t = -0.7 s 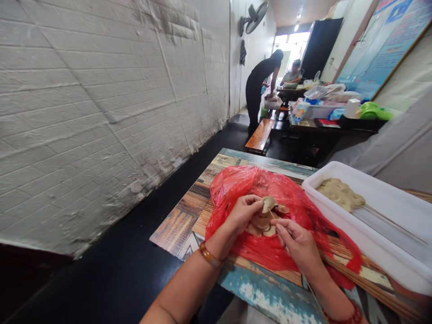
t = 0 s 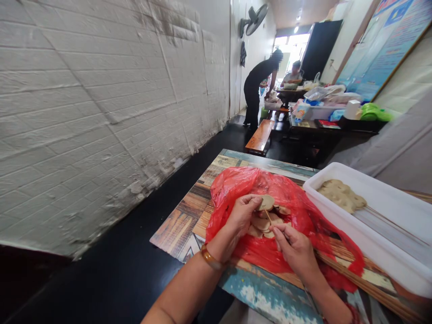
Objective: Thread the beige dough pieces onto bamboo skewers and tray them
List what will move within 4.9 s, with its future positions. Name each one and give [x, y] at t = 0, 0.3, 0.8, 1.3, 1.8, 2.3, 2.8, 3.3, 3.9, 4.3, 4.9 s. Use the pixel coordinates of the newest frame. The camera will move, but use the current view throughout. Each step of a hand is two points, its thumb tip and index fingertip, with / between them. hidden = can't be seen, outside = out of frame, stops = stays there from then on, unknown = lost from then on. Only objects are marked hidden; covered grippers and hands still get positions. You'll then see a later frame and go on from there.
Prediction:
bamboo skewer: [277, 232] [277, 233] [279, 234] [296, 225] [296, 226] [289, 229] [279, 229] stops
beige dough slice: [266, 202] [268, 205] [275, 212] [285, 207] [283, 207] [277, 212] [269, 217] stops
beige dough slice: hidden hidden hidden [260, 209] [261, 206] [258, 195] [256, 193] [257, 193] [259, 194] stops
left hand: [264, 198]/[265, 201] [266, 200]/[268, 205] [275, 207]/[274, 214] [258, 199]/[261, 199] [256, 209]/[259, 207] [259, 195]/[258, 192] [257, 195]/[255, 191] [259, 197]/[256, 192] [262, 199]/[261, 195] [263, 200]/[261, 197] [260, 199]/[259, 202]
right hand: [274, 229]/[269, 232] [274, 228]/[269, 233] [276, 226]/[272, 231] [292, 222]/[285, 221] [290, 221]/[283, 223] [287, 228]/[279, 226] [280, 232]/[273, 230] stops

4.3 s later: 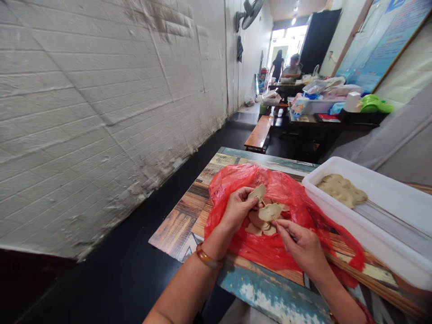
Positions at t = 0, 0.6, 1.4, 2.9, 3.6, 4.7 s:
beige dough slice: [257, 193] [258, 194] [259, 198] [263, 199] stops
left hand: [261, 197]/[259, 195] [258, 196]/[257, 200] [258, 199]/[257, 204] [261, 200]/[262, 205] stops

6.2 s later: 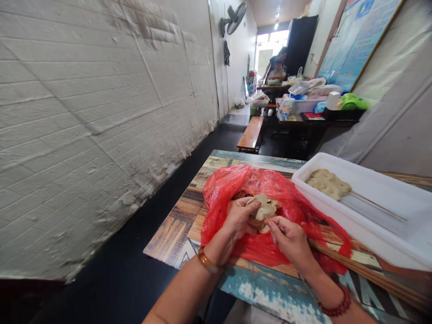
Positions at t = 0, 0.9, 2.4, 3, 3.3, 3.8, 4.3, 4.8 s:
bamboo skewer: [273, 227] [287, 217] [271, 224] stops
beige dough slice: [266, 212] [278, 204] [264, 217] stops
beige dough slice: [259, 202] [271, 194] [258, 208] stops
beige dough slice: hidden [257, 215] [243, 191] [243, 193] [244, 193] [246, 192] [246, 194] [249, 196]
left hand: [261, 203]/[263, 204] [257, 215]/[260, 218] [245, 194]/[244, 187] [247, 196]/[245, 191] [248, 196]/[247, 192] [246, 194]/[248, 191] [246, 196]/[247, 191] [248, 197]/[250, 193]
right hand: [268, 222]/[266, 230] [283, 213]/[281, 219] [271, 227]/[269, 232] stops

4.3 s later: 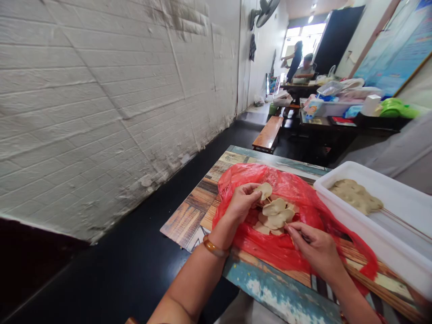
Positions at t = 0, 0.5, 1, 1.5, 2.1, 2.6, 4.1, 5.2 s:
bamboo skewer: [286, 226] [287, 225] [286, 225] [284, 224] [283, 224] [285, 221] [279, 218] [279, 221]
beige dough slice: [279, 218] [280, 217] [281, 217] [278, 216] [276, 214] [279, 211] [276, 200] [274, 208]
beige dough slice: [274, 208] [274, 207] [274, 207] [272, 206] [270, 204] [273, 200] [270, 190] [268, 191]
beige dough slice: [264, 191] [267, 193] [268, 196] [266, 193] [264, 192] [268, 189] [265, 180] [260, 183]
left hand: [265, 193]/[265, 188] [267, 194]/[268, 191] [267, 194]/[268, 193] [268, 193]/[270, 197] [266, 192]/[267, 199] [270, 192]/[273, 193] [278, 196]/[277, 200] [269, 190]/[270, 192]
right hand: [289, 229]/[285, 232] [289, 227]/[285, 231] [289, 227]/[284, 232] [287, 226]/[282, 231] [286, 227]/[281, 233] [287, 224]/[283, 231] [279, 220]/[275, 224] [279, 222]/[275, 228]

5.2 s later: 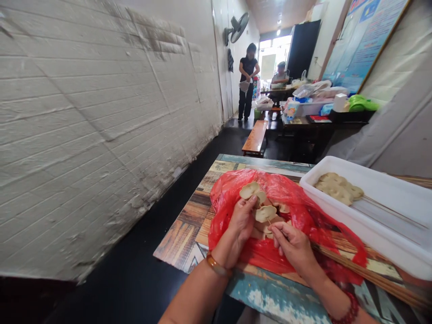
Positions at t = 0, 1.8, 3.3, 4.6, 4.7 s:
bamboo skewer: [272, 226] [274, 225] [295, 214] [280, 233] [280, 233]
beige dough slice: [266, 213] [266, 213] [287, 202] [272, 223] [272, 223]
beige dough slice: [258, 197] [261, 202] [281, 191] [264, 214] [264, 214]
beige dough slice: [249, 190] [256, 193] [274, 181] [255, 206] [256, 206]
beige dough slice: hidden hidden [271, 219] [242, 193] [243, 193]
left hand: [257, 197]/[259, 198] [256, 197]/[257, 197] [268, 218]/[264, 219] [246, 194]/[244, 189] [246, 194]/[244, 189]
right hand: [272, 227]/[269, 233] [275, 226]/[272, 232] [296, 216]/[292, 219] [283, 235]/[282, 241] [283, 234]/[281, 241]

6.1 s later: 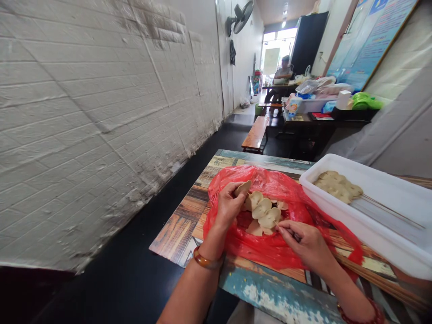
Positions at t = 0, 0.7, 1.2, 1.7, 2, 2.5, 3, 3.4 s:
bamboo skewer: [278, 225] [281, 229] [284, 235] [282, 235] [281, 233] stops
beige dough slice: [270, 218] [274, 221] [276, 228] [274, 227] stops
beige dough slice: [262, 209] [266, 212] [270, 218] [269, 217] [268, 215] stops
beige dough slice: [254, 201] [259, 204] stops
beige dough slice: [243, 188] [248, 191] [254, 194] stops
left hand: [246, 193]/[248, 187] [249, 192]/[248, 190] [252, 195]/[251, 194] [254, 196]/[253, 195] [255, 196]/[254, 195] [255, 196]/[253, 194] [255, 197]/[253, 196] [257, 199]/[254, 200]
right hand: [281, 229]/[276, 232] [286, 234]/[282, 235] [289, 241]/[285, 241] [286, 240]/[283, 241] [285, 239]/[282, 241] [282, 238]/[280, 243] stops

